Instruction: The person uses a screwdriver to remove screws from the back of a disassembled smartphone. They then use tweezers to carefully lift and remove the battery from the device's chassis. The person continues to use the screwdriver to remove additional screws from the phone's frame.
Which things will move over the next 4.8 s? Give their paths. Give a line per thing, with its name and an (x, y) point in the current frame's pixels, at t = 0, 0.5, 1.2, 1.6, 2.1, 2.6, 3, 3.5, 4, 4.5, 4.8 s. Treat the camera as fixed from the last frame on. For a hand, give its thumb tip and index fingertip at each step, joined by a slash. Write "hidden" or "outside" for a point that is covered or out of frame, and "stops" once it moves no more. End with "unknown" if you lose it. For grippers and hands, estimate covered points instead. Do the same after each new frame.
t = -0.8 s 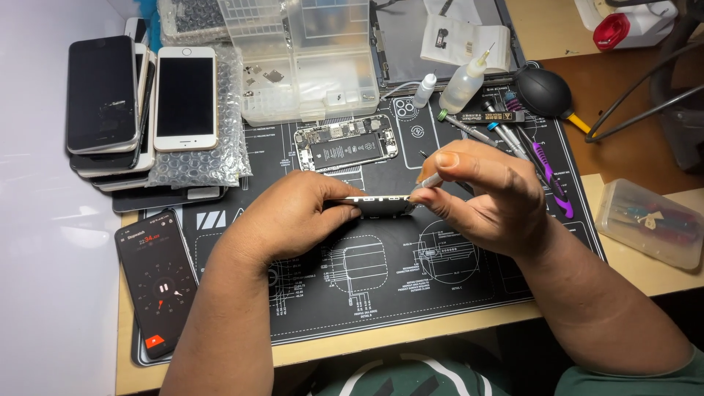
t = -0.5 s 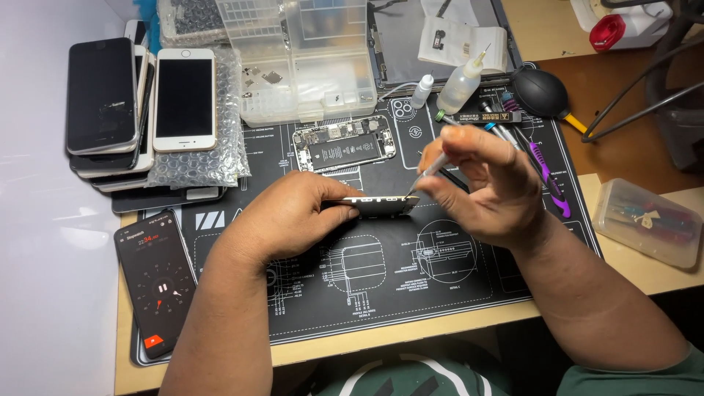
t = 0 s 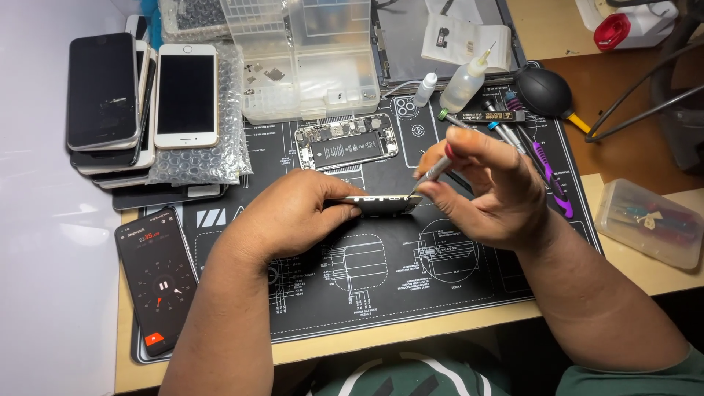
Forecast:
silver screwdriver with red cap: (435, 171) (434, 168) (454, 133) (417, 121) (444, 115) (414, 168) (407, 169) (399, 170) (400, 175) (403, 178) (405, 178)
detached phone screen assembly: (376, 204) (376, 203) (365, 207) (350, 181) (363, 207) stops
left hand: (352, 211)/(371, 209) (353, 211)/(370, 209) (342, 209)/(355, 213) (326, 196)/(339, 193) (340, 219)/(362, 206) (340, 218)/(373, 212) (340, 218)/(371, 215) (343, 220)/(372, 214) (342, 218)/(371, 217) (342, 218)/(374, 209) (343, 217)/(368, 216)
right hand: (426, 191)/(457, 143) (425, 192)/(458, 136) (436, 164)/(458, 125) (406, 163)/(394, 143) (425, 146)/(407, 127) (402, 196)/(449, 128) (397, 195)/(436, 133) (399, 191)/(418, 134) (394, 204)/(419, 146) (391, 205)/(424, 151) (391, 206)/(429, 146)

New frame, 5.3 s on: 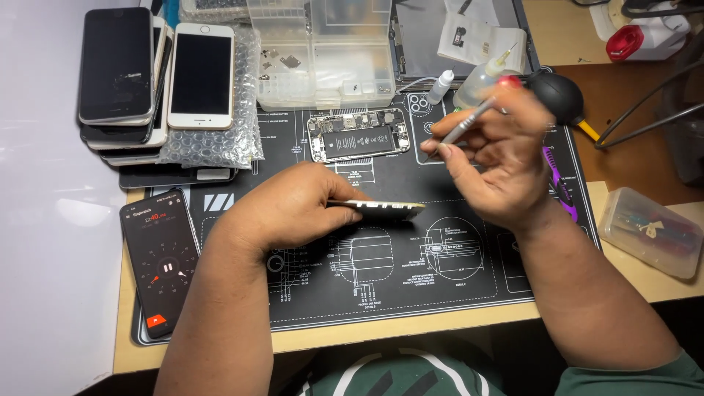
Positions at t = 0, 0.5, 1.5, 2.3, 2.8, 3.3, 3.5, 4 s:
silver screwdriver with red cap: (468, 121) (442, 115) (450, 148) (420, 164) (419, 164) (415, 174) (395, 182) (373, 121)
detached phone screen assembly: (376, 209) (375, 210) (388, 206) (384, 204) (383, 204) (386, 202) (386, 201) (386, 195)
left hand: (356, 216)/(376, 212) (352, 223)/(368, 215) (367, 215)/(389, 205) (366, 213)/(384, 213) (365, 213)/(385, 213) (365, 212)/(387, 210) (366, 209)/(373, 217) (369, 201)/(373, 205)
right hand: (445, 153)/(492, 108) (429, 156)/(424, 122) (436, 168)/(500, 108) (411, 185)/(461, 116) (411, 185)/(461, 116) (404, 193)/(442, 142) (385, 203)/(411, 161) (376, 133)/(367, 57)

